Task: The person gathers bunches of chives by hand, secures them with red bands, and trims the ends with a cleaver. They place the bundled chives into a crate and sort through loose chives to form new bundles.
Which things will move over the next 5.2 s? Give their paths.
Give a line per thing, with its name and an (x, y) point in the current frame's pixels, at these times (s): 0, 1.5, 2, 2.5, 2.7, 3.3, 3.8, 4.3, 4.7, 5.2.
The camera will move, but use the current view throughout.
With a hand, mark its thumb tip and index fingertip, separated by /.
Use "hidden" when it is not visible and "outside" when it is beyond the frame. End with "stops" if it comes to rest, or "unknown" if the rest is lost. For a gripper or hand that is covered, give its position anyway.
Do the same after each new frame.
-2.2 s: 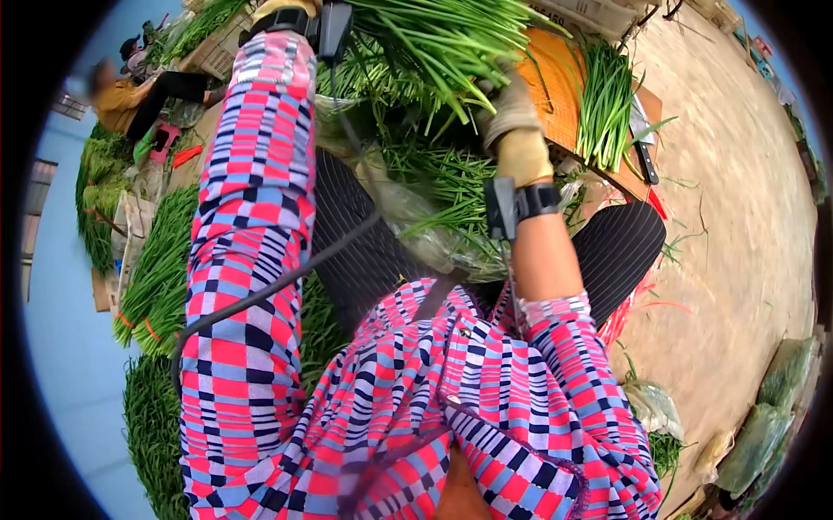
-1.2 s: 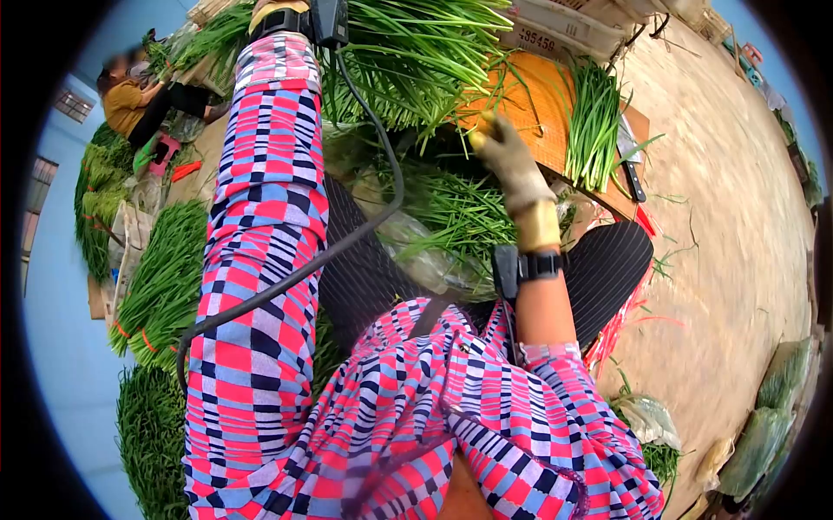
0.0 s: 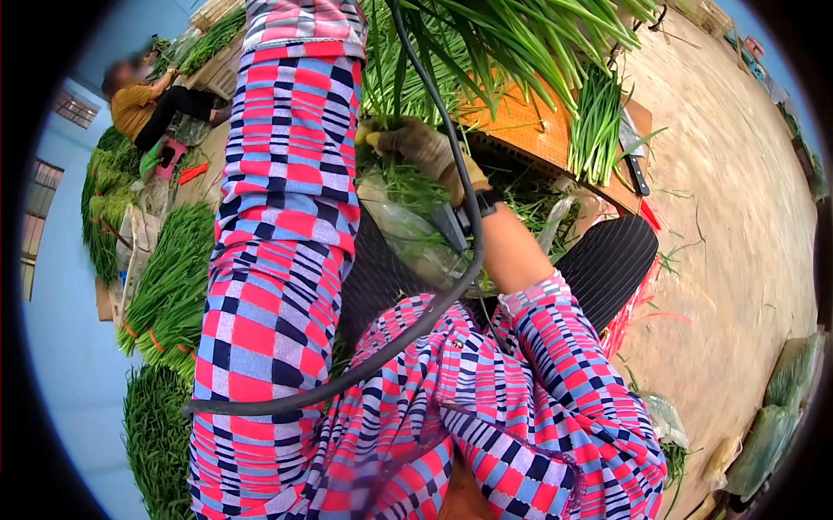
large bunch of chives: (501, 29) (361, 35) (341, 76) (340, 93) (342, 94) (332, 91) (307, 114) (319, 145) (296, 122) (288, 122)
left hand: outside (219, 22)/(239, 9) (218, 78)/(226, 65) (218, 78)/(224, 71) (225, 66)/(232, 57) (220, 61)/(226, 51) (170, 111)/(169, 99) (172, 89)/(182, 75) (159, 112)/(165, 93) (173, 97)/(178, 84)
right hand: (381, 139)/(372, 132) (532, 99)/(522, 90) (470, 167)/(478, 143) (468, 135)/(475, 121) (440, 116)/(431, 115) (439, 97)/(442, 93) (504, 178)/(522, 157) (427, 183)/(429, 174) (506, 92)/(534, 81) (457, 185)/(457, 157)

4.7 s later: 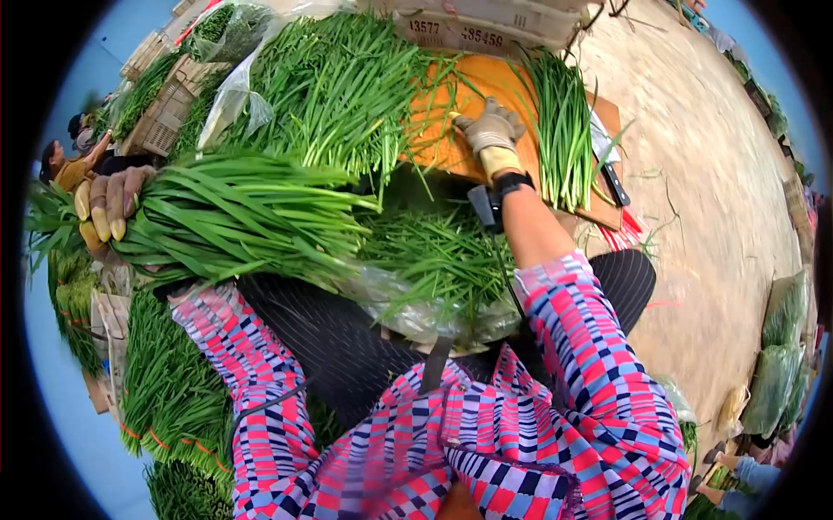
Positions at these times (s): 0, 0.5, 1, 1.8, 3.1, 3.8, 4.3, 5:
large bunch of chives: (241, 218) (232, 218) (372, 185) (355, 124) (302, 105) (291, 114) (300, 105) (290, 131)
left hand: (89, 248)/(88, 221) (99, 218)/(100, 199) (382, 25)/(381, 43) (228, 102)/(228, 83) (192, 130)/(171, 108) (168, 134)/(147, 111) (163, 112)/(151, 96) (140, 107)/(150, 100)
right hand: (462, 116)/(491, 97) (428, 235)/(422, 202) (402, 167)/(405, 109) (459, 186)/(466, 151) (489, 223)/(502, 202) (457, 211)/(468, 184) (461, 144)/(456, 131) (422, 153)/(416, 138)

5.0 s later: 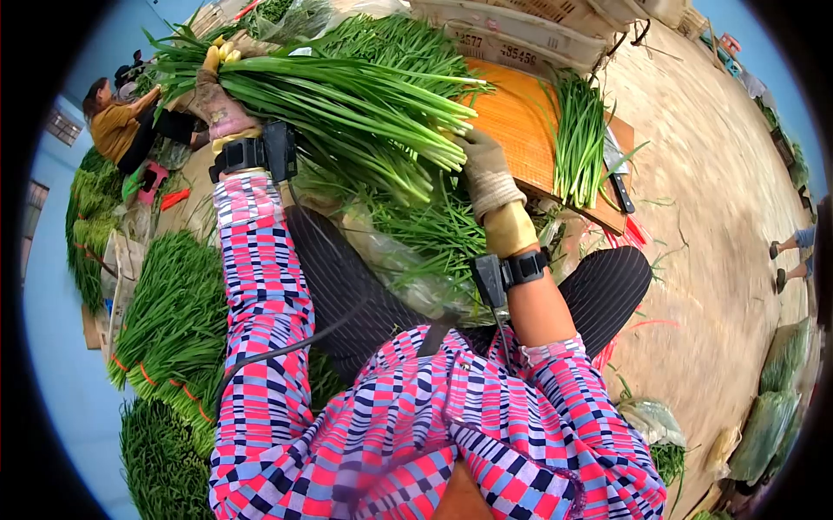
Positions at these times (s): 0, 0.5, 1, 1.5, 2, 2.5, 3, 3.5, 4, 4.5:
large bunch of chives: (338, 104) (365, 116) (555, 126) (542, 130) (551, 135) stops
left hand: (211, 54)/(221, 51) outside (575, 29)/(575, 37) (477, 56)/(475, 60) (553, 136)/(523, 124) (550, 134)/(515, 116) (549, 147)/(514, 110) (539, 145)/(516, 114) (531, 136)/(515, 114) (533, 143)/(514, 112)
right hand: (449, 139)/(445, 127) (545, 181)/(556, 149) (563, 150)/(582, 135) (561, 156)/(595, 133) (571, 161)/(587, 146) (510, 205)/(504, 214) (510, 207)/(505, 210) (474, 323)/(478, 320) (483, 230)/(493, 230) (455, 283)/(455, 283)

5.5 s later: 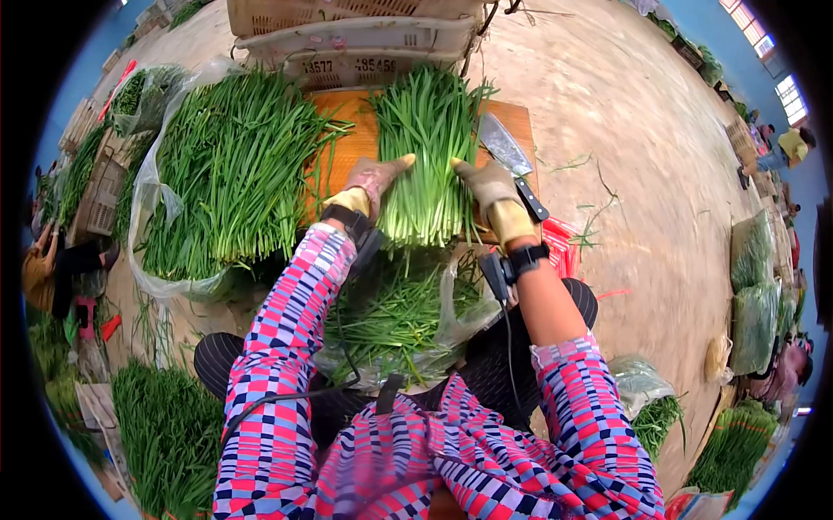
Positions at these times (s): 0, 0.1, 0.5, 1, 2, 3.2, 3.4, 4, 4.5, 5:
large bunch of chives: (426, 156) (422, 158) (386, 163) (403, 151) (423, 164) (351, 192) stops
few loose chive stalks: hidden hidden hidden hidden hidden (339, 123) (351, 180) (314, 207) (285, 209) (273, 197)
left hand: (418, 158)/(397, 166) (419, 154)/(416, 169) (409, 146)/(416, 137) (440, 182)/(429, 131) (360, 182)/(320, 142) (330, 188)/(316, 166) (352, 180)/(371, 187) (324, 214)/(328, 218) (289, 228)/(297, 212) (301, 217)/(301, 208)
right hand: (452, 164)/(485, 170) (431, 161)/(449, 174) (408, 143)/(408, 130) (421, 178)/(443, 122) (483, 166)/(519, 140) (386, 124)/(396, 116) (392, 205)/(401, 191) (355, 308)/(369, 270) (397, 299)/(407, 295) (377, 149)/(380, 144)

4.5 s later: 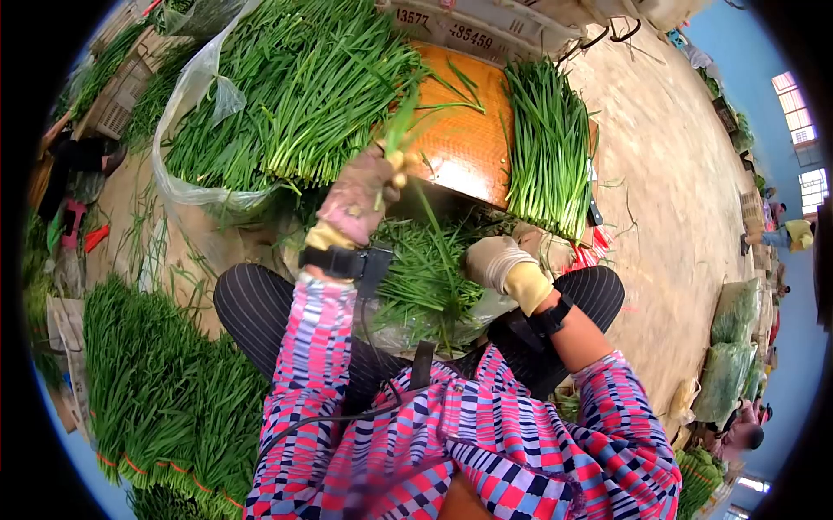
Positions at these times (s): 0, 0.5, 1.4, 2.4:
few loose chive stalks: (401, 136) (379, 120) (488, 148) hidden
left hand: (403, 158)/(408, 145) (409, 151)/(407, 142) (509, 193)/(509, 177) (366, 151)/(326, 107)
right hand: (469, 262)/(475, 261) (475, 113)/(476, 109) (507, 233)/(502, 225) (390, 125)/(417, 120)

